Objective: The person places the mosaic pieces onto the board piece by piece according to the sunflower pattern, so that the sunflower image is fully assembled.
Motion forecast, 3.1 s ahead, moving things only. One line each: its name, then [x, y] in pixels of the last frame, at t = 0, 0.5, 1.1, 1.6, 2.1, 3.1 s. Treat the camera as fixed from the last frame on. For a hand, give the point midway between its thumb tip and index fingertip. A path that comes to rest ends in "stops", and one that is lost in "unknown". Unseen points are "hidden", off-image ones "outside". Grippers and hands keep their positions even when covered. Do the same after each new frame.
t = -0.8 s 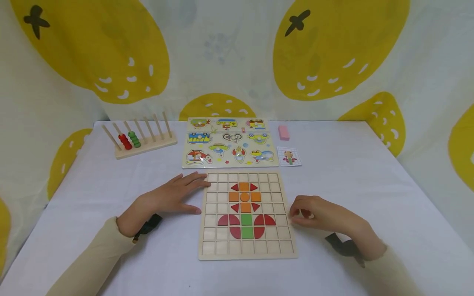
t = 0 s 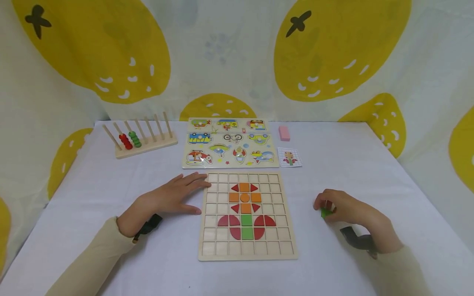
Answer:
green square mosaic tile: [326, 213] [313, 205] [299, 209] [279, 224] [264, 241] [248, 248]
right hand: [325, 217] [315, 210] [301, 214] [281, 233] [268, 249] [254, 256]

